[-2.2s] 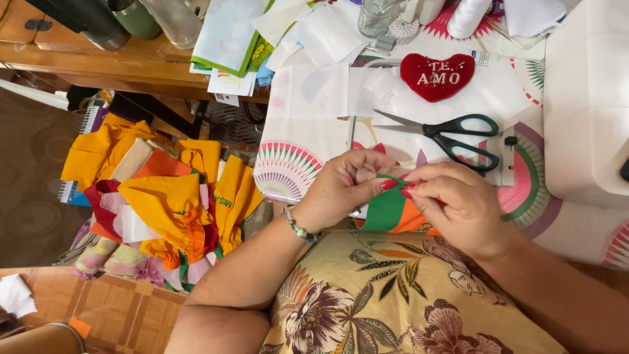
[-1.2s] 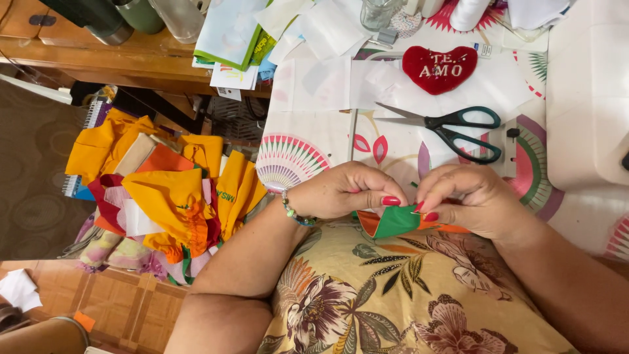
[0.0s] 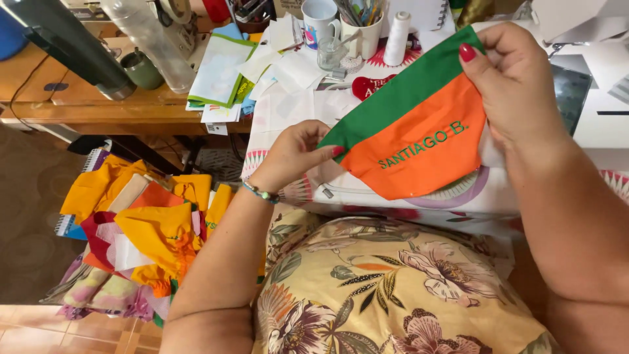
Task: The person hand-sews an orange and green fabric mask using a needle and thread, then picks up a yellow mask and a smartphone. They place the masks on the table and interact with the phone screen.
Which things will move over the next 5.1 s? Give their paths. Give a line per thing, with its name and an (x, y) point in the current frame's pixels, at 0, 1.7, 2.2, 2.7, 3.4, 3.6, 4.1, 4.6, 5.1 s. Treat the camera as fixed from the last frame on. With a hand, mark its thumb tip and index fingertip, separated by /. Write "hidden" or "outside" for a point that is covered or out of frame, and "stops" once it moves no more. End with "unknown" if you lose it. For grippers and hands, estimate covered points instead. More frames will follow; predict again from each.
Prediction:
yellow fabric mask embroidered VICTORIA: (160, 241) (160, 241) (160, 241) (160, 241) (140, 237) (115, 241) (99, 205) (325, 224) (312, 109)
left hand: (339, 150)/(335, 145) (280, 133)/(259, 105) (266, 178)/(276, 175) (201, 260)/(204, 261) (106, 269)/(106, 268) (35, 260)/(37, 256) (43, 174)/(41, 159) (315, 200)/(292, 141) (282, 148)/(272, 168)

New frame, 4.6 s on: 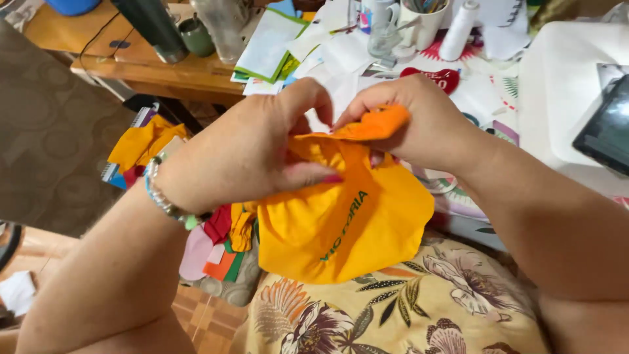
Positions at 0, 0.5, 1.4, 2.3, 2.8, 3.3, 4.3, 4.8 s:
yellow fabric mask embroidered VICTORIA: (344, 211) (352, 93) (361, 153) (349, 165) (283, 149) (258, 39) (352, 125) (345, 128)
black-handled scissors: (429, 126) (429, 126) (429, 126) (447, 141) (440, 131) (466, 145) (553, 207) (561, 212)
left hand: (339, 184)/(326, 122) (314, 128)/(301, 146) (347, 139)/(317, 126) (339, 160)/(321, 164) (254, 126)/(247, 134) outside (358, 118)/(350, 105) (347, 120)/(346, 114)
right hand: (363, 136)/(338, 134) (402, 82)/(405, 66) (452, 142)/(446, 121) (455, 164)/(464, 125) (455, 157)/(462, 121) (473, 169)/(487, 129) (581, 215)/(576, 192) (586, 224)/(587, 195)

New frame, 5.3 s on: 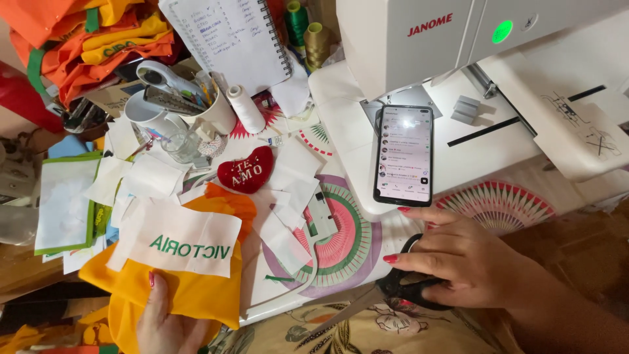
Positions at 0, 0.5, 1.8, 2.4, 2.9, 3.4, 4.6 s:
yellow fabric mask embroidered VICTORIA: (177, 265) (187, 258) (187, 262) (185, 255) (183, 253) (185, 254) (191, 256)
black-handled scissors: (391, 285) (404, 218) (440, 315) (385, 310) (491, 164) (403, 276) (325, 218)
left hand: (155, 274)/(167, 244) (172, 262)/(185, 243) (181, 260)/(196, 242) (171, 258)/(179, 241) (170, 257)/(182, 236) (181, 258)/(191, 245) (208, 252)/(222, 245)
right hand: (417, 292)/(393, 262) (434, 228)/(404, 203) (451, 322)/(424, 316) (399, 305)/(380, 284) (485, 202)/(471, 167) (406, 296)/(399, 253) (424, 196)/(391, 212)

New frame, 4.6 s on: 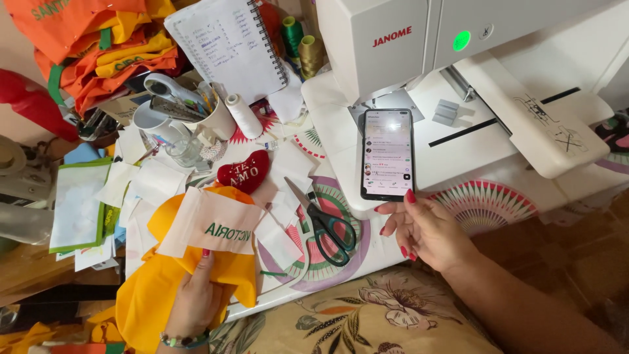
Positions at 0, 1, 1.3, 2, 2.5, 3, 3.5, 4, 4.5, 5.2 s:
yellow fabric mask embroidered VICTORIA: (192, 256) (194, 256) (195, 257) (189, 261) (185, 264) (184, 266) (180, 268) (181, 270) stops
black smartphone: (387, 154) (402, 212) (400, 211) (411, 159) (369, 145) (369, 143) (369, 141) (365, 145) (371, 142) (370, 143)
left hand: (208, 251)/(221, 246) (207, 253)/(214, 237) (207, 253)/(213, 236) (209, 252)/(219, 236) (209, 253)/(223, 239) (210, 254)/(227, 243) (212, 255)/(226, 237) stops
right hand: (411, 197)/(380, 213) (423, 210)/(385, 206) (417, 207)/(384, 204) (465, 158)/(386, 143) (416, 143)/(354, 122) (415, 145)/(353, 127) (411, 146)/(356, 122) (403, 157)/(353, 127) (377, 168)/(361, 135) (372, 176)/(360, 140)

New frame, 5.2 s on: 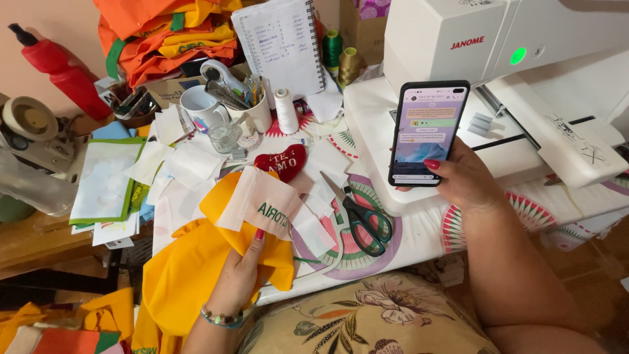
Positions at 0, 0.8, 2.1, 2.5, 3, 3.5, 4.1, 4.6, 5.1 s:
right hand: (425, 164)/(411, 135) (425, 186)/(412, 130) (424, 187)/(413, 131) (422, 188)/(408, 136) (424, 186)/(412, 132) (429, 184)/(408, 133) (425, 166)/(408, 138) (428, 164)/(412, 136) (429, 162)/(414, 136)

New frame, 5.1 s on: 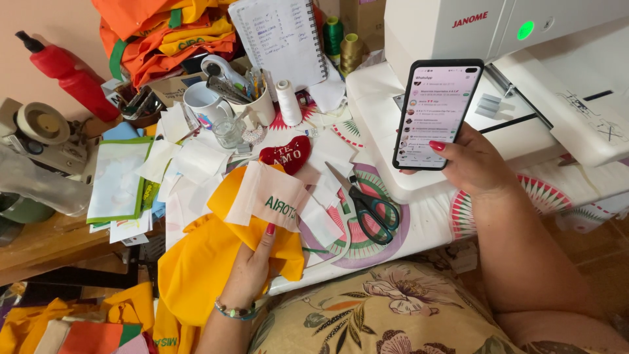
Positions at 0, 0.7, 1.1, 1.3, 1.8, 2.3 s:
black smartphone: (436, 114) (438, 116) (438, 116) (437, 117) (436, 141) (441, 169)
left hand: (271, 227)/(280, 220) (271, 227)/(282, 220) (271, 227)/(278, 217) (271, 227)/(277, 213) (265, 224)/(269, 207) (249, 210)/(257, 202)
right hand: (434, 147)/(419, 121) (433, 148)/(418, 120) (438, 139)/(420, 113) (435, 145)/(418, 117) (448, 171)/(417, 141) (447, 200)/(436, 173)

